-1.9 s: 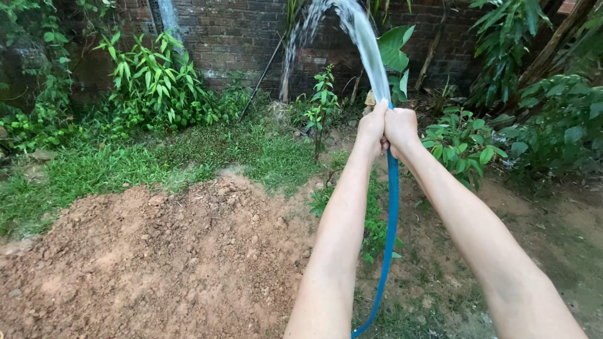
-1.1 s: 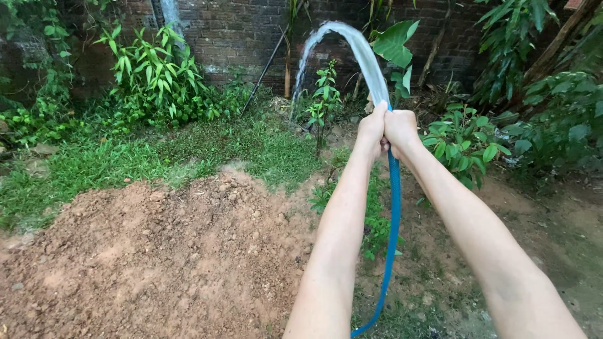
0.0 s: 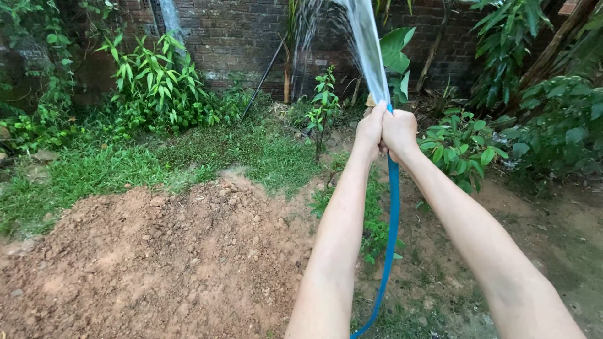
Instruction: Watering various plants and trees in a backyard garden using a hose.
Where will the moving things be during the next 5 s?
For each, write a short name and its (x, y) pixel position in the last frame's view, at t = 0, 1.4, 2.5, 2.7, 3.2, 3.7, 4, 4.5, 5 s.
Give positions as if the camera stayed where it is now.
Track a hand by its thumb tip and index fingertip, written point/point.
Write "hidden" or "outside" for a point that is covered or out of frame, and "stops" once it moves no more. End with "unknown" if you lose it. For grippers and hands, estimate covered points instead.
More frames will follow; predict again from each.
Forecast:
blue garden hose: (394, 212) (398, 290) outside outside outside outside outside (319, 270) (366, 273)
left hand: (381, 101)/(392, 118) (364, 200)/(368, 209) (356, 259)/(360, 264) (349, 272)/(353, 278) (336, 266)/(341, 273) (318, 261)/(323, 266) (306, 259)/(310, 264) (309, 258)/(315, 263) (359, 260)/(363, 266)
right hand: (384, 107)/(379, 126) (363, 206)/(368, 205) (357, 268)/(358, 259) (352, 281)/(352, 271) (338, 278)/(340, 264) (321, 274)/(322, 258) (309, 271)/(310, 256) (314, 269)/(314, 255) (362, 273)/(365, 260)

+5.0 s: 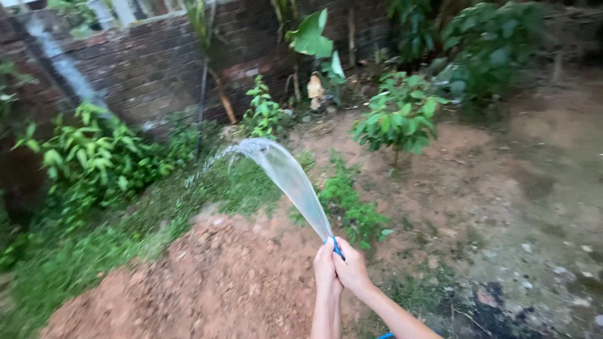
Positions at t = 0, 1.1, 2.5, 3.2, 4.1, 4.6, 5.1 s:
blue garden hose: (338, 250) (378, 323) (429, 212) (455, 207) (498, 169) (497, 145) (490, 144)
left hand: (329, 240)/(334, 244) (357, 248)/(362, 253) (471, 98)/(453, 97) (497, 83)/(475, 90) (513, 102)/(508, 107) (514, 82)/(507, 91) (490, 103)/(493, 108)
right hand: (333, 251)/(333, 238) (357, 257)/(358, 246) (459, 82)/(455, 96) (485, 70)/(482, 85) (502, 94)/(499, 106) (504, 78)/(502, 88) (482, 112)/(479, 118)

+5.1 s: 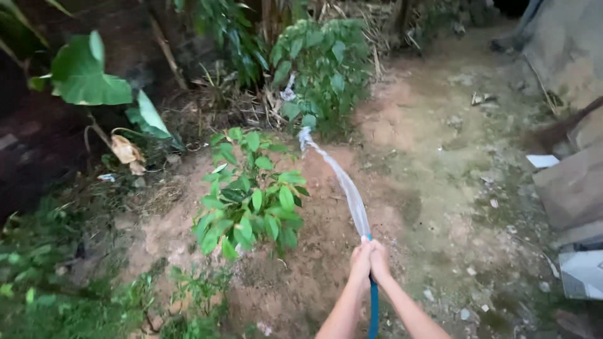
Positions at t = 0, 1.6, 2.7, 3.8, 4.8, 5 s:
blue garden hose: (374, 301) (325, 214) (332, 229) (311, 219) (307, 217) (308, 215)
left hand: (369, 243)/(374, 247) (332, 218)/(330, 223) (327, 197)/(326, 204) (307, 169)/(306, 182) (299, 166)/(303, 176) (300, 164)/(303, 175)
right hand: (366, 244)/(363, 252) (330, 229)/(330, 233) (322, 200)/(322, 205) (305, 172)/(303, 178) (299, 168)/(297, 175) (300, 167)/(298, 174)

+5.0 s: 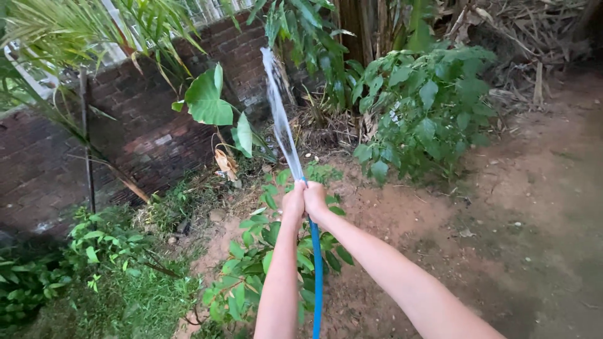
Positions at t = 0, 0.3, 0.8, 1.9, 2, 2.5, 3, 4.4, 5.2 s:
blue garden hose: (318, 259) (318, 257) (320, 254) (311, 257) (310, 255) (313, 253) (324, 264) (273, 263) (269, 262)
left hand: (300, 180)/(309, 194) (300, 179)/(309, 193) (301, 179)/(311, 190) (292, 192)/(298, 202) (292, 191)/(299, 200) (294, 190)/(301, 199) (310, 189)/(314, 204) (242, 170)/(252, 174) (227, 165)/(237, 170)
right hand: (302, 183)/(300, 193) (302, 182)/(300, 192) (303, 181)/(301, 191) (291, 192)/(292, 202) (293, 193)/(293, 201) (295, 193)/(294, 199) (314, 183)/(310, 196) (272, 246)/(265, 251) (276, 278)/(273, 294)

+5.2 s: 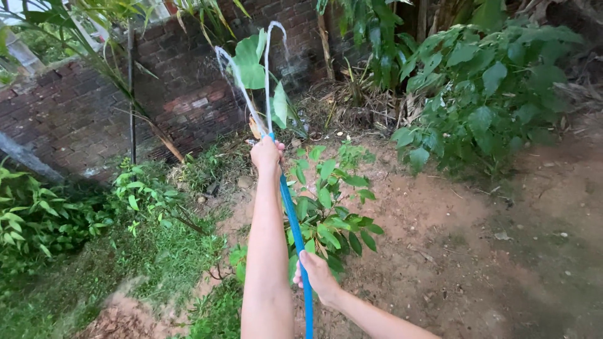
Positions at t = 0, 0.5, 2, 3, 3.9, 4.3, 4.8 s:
blue garden hose: (298, 235) (302, 238) (317, 231) (329, 238) (348, 231) (359, 158) (361, 147)
left hand: (267, 136)/(276, 142) (271, 143)/(280, 148) (298, 139)/(306, 145) (317, 150)/(327, 158) (346, 164)/(360, 177) (360, 172)/(366, 185) (361, 161)/(368, 171)
right hand: (303, 251)/(299, 266) (306, 255)/(303, 269) (321, 254)/(317, 265) (335, 201)/(324, 205) (348, 138)/(348, 144) (358, 136)/(357, 145) (357, 122)/(357, 132)

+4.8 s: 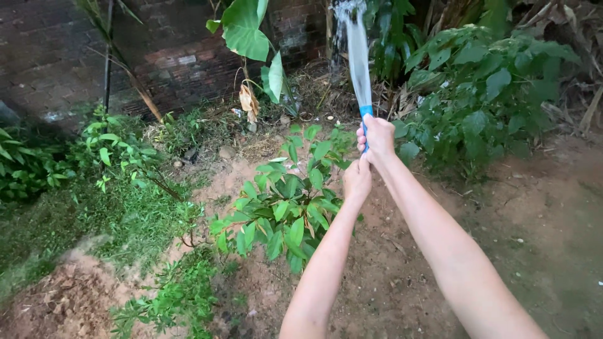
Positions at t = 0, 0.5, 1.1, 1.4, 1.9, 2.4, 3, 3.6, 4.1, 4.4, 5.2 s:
blue garden hose: (366, 141) (353, 192) (360, 192) (360, 193) (373, 105) (372, 105) (369, 109) (342, 204) (329, 206) (325, 206) (329, 203)
left hand: (364, 156)/(368, 167) (358, 135)/(367, 153) (369, 131)/(375, 149) (368, 132)/(375, 151) (370, 131)/(377, 152) (369, 132)/(377, 150) (367, 137)/(375, 154) (345, 142)/(354, 159) (325, 141)/(336, 157) (320, 140)/(330, 155) (326, 138)/(337, 154)
right hand: (367, 115)/(365, 126) (364, 107)/(361, 118) (373, 104)/(370, 115) (374, 107)/(371, 115) (373, 107)/(370, 116) (373, 108)/(369, 117) (370, 112)/(367, 121) (343, 117)/(342, 126) (323, 116)/(322, 126) (315, 114)/(314, 123) (323, 112)/(323, 123)

